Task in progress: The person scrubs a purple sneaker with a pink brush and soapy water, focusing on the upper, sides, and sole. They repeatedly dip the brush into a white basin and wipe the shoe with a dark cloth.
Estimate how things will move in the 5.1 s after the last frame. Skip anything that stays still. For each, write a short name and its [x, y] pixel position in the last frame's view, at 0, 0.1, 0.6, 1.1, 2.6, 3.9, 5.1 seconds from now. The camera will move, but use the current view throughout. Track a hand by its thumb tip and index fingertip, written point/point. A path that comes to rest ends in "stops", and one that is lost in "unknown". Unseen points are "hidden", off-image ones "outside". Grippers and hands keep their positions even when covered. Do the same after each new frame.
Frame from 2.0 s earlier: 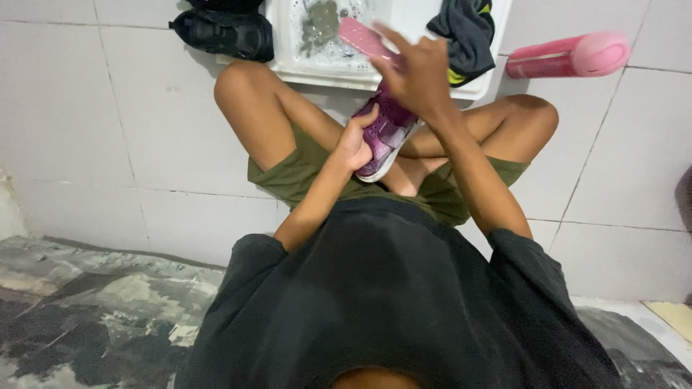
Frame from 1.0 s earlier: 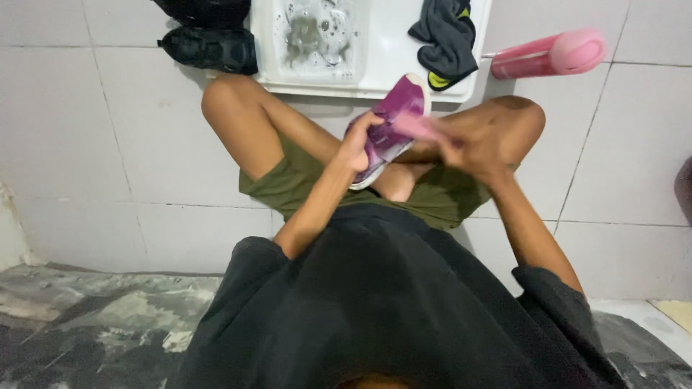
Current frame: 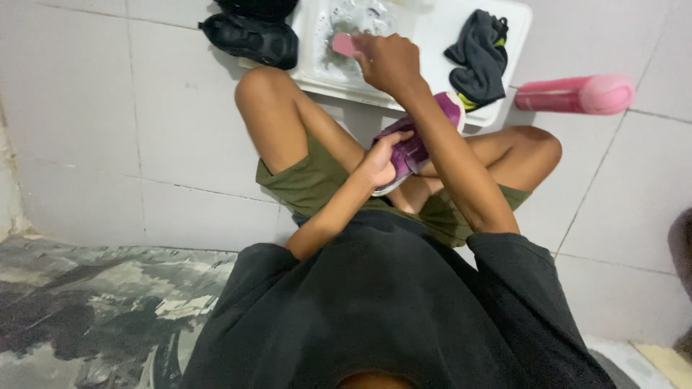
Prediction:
purple sneaker: [411, 147] [411, 144] [403, 136] [402, 130] [412, 140] [405, 137] [410, 116]
pink scrub brush: [346, 45] [341, 50] [396, 58] [439, 136] [447, 117] [437, 128] [395, 160]
left hand: [414, 135]/[420, 122] [413, 134]/[418, 126] [398, 134]/[407, 118] [405, 121]/[411, 115] [409, 124]/[416, 124] [401, 120]/[411, 123] [385, 96]/[414, 109]
right hand: [359, 55]/[355, 37] [370, 58]/[355, 55] [408, 77]/[410, 49] [449, 149]/[450, 129] [464, 141]/[462, 141] [453, 147]/[452, 137] [414, 177]/[409, 161]

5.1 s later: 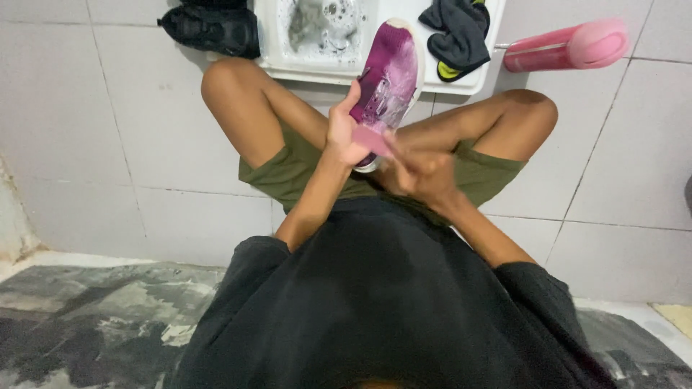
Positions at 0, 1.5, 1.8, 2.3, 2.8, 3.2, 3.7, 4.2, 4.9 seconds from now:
purple sneaker: [385, 92] [374, 89] [382, 86] [387, 92] [410, 110] [404, 104] [394, 111] [396, 100] [368, 130]
pink scrub brush: [373, 142] [452, 106] [398, 141] [383, 134] [411, 106] [434, 88] [441, 107] [409, 139] [303, 5]
left hand: [355, 73]/[389, 83] [326, 75]/[362, 69] [340, 70]/[377, 63] [348, 84]/[385, 79] [373, 94]/[398, 91] [365, 83]/[398, 85] [360, 90]/[395, 88] [354, 83]/[387, 84] [340, 119]/[363, 113]
right hand: [396, 158]/[388, 141] [465, 122]/[471, 101] [411, 153]/[417, 135] [396, 149]/[400, 134] [422, 128]/[426, 114] [446, 110]/[452, 93] [451, 126]/[456, 109] [425, 146]/[428, 139] [317, 5]/outside

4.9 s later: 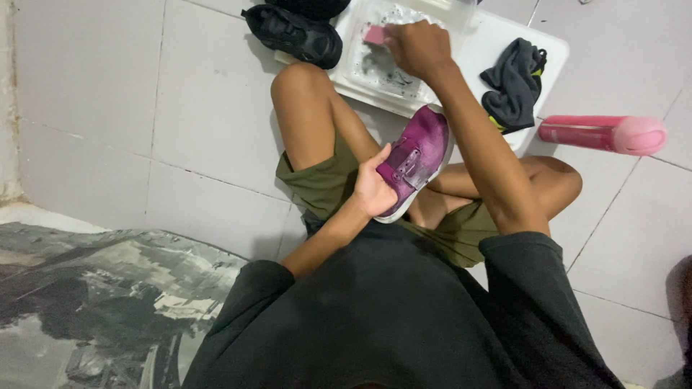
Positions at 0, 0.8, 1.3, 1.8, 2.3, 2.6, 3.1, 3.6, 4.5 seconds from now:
purple sneaker: [414, 160] [431, 129] [462, 130] [450, 131] [455, 132] [457, 136] [463, 128] [462, 133] [483, 144]
pink scrub brush: [377, 36] [427, 139] [427, 159] [433, 155] [439, 139] [475, 130] [439, 155] [428, 170] [413, 179]
left hand: [392, 144]/[412, 143] [392, 116]/[425, 119] [413, 121]/[429, 144] [406, 114]/[439, 117] [411, 117]/[443, 119] [421, 118]/[452, 120] [420, 114]/[451, 116] [413, 117]/[451, 122] [401, 125]/[470, 140]
right hand: [391, 39]/[387, 32] [443, 151]/[455, 149] [440, 174]/[444, 171] [496, 146]/[499, 144] [464, 170]/[463, 166] [484, 151]/[486, 149] [459, 189]/[461, 184] [445, 190]/[447, 187] [444, 202]/[444, 197]

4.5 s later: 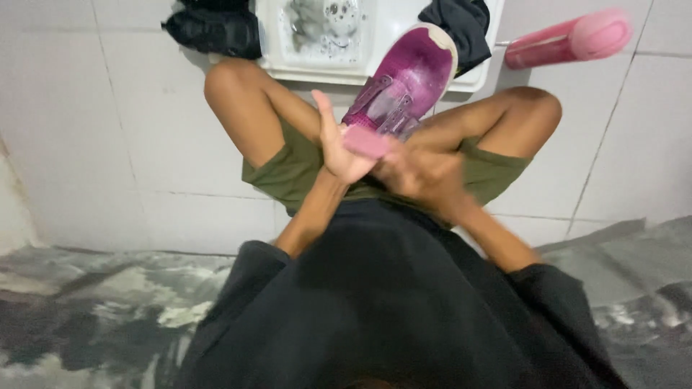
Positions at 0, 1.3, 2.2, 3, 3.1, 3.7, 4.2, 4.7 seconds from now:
purple sneaker: [400, 86] [319, 94] [396, 65] [388, 59] [413, 68] [412, 67] [411, 75] [407, 86]
pink scrub brush: [369, 144] [356, 50] [377, 107] [376, 114] [379, 79] [378, 97] [393, 84] [393, 109]
left hand: [313, 90]/[382, 87] [297, 110]/[312, 87] [319, 67]/[400, 66] [296, 70]/[379, 46] [325, 80]/[395, 74] [319, 78]/[398, 69] [326, 78]/[402, 68] [331, 82]/[404, 75]
right hand: [406, 160]/[406, 155] [368, 55]/[368, 39] [387, 114]/[412, 124] [391, 123]/[403, 134] [391, 94]/[399, 101] [397, 108]/[406, 127] [406, 95]/[406, 104] [416, 108]/[428, 131]

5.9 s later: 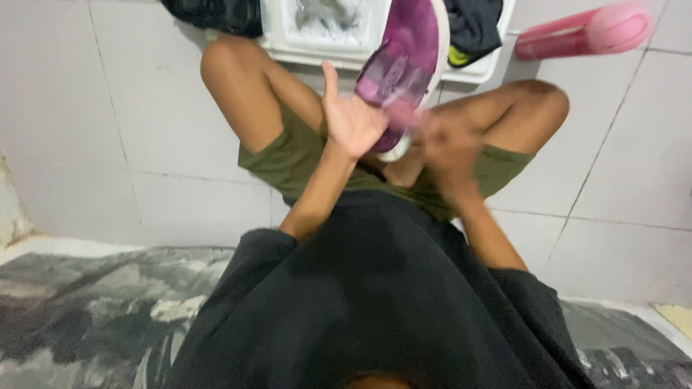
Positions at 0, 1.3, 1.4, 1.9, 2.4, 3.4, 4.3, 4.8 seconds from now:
purple sneaker: [403, 71] [347, 82] [353, 81] [361, 78] [416, 85] [404, 98] [403, 105] [390, 121]
pink scrub brush: [402, 113] outside outside [433, 17] [429, 87] [438, 87] [432, 85] [416, 108]
left hand: [324, 61]/[397, 55] [298, 87]/[341, 74] [303, 84]/[346, 72] [308, 77]/[357, 65] [330, 81]/[407, 81] [367, 97]/[387, 90] [387, 94]/[404, 95] [388, 96]/[406, 102]
right hand: [433, 127]/[433, 135] outside [392, 2]/[389, 18] [444, 25]/[433, 47] [442, 90]/[469, 125] [447, 98]/[467, 120] [455, 101]/[456, 128] [440, 123]/[433, 132]

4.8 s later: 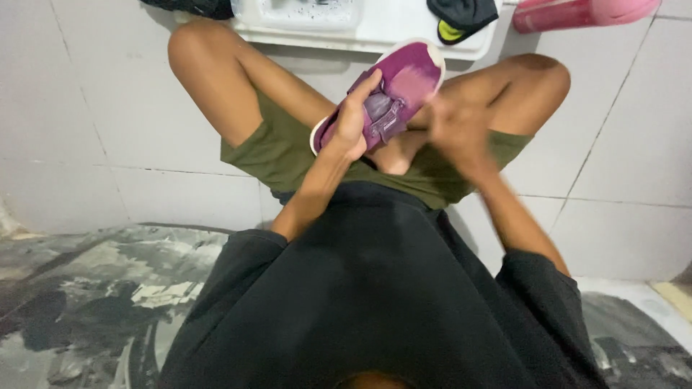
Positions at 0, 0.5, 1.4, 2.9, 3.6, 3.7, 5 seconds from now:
purple sneaker: [384, 99] [371, 100] [363, 101] [347, 94] [355, 85] stops
pink scrub brush: [412, 86] [394, 98] [420, 71] hidden [424, 44] [374, 82] [421, 52]
left hand: [381, 71]/[400, 79] [355, 62]/[385, 71] [355, 60]/[377, 76] [362, 99]/[365, 92] [375, 94]/[374, 97] [375, 98]/[374, 99] [367, 122]/[368, 113]
right hand: [437, 102]/[430, 113] [410, 117]/[424, 143] [441, 77]/[447, 110] unknown

